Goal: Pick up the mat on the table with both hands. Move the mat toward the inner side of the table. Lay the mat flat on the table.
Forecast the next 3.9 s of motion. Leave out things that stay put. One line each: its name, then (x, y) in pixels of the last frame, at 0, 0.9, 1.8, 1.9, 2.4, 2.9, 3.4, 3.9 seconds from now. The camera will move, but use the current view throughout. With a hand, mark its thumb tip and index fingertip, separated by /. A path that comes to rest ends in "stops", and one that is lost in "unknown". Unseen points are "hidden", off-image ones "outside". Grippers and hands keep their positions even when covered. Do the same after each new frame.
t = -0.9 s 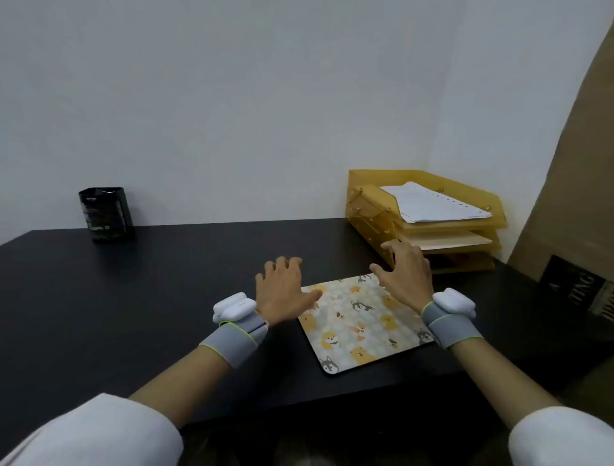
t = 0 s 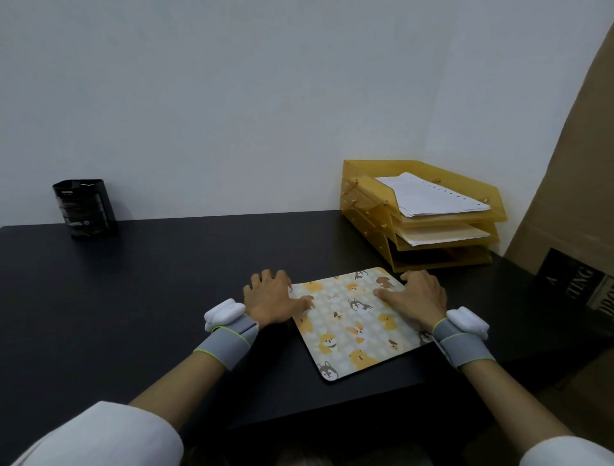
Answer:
cartoon dog patterned mat: (359, 320) (360, 320) (291, 247) (269, 233) (196, 205) (171, 217) (172, 232) (173, 230)
left hand: (314, 298)/(289, 284) (326, 321)/(324, 306) (240, 233)/(242, 230) (222, 221)/(224, 219) (151, 199)/(153, 193) (131, 216)/(129, 207) (133, 232)/(133, 227) (145, 232)/(137, 235)
right hand: (374, 289)/(401, 284) (381, 289)/(396, 275) (338, 215)/(336, 211) (323, 205)/(319, 199) (252, 188)/(254, 176) (217, 204)/(221, 192) (215, 222)/(217, 215) (213, 225)/(215, 223)

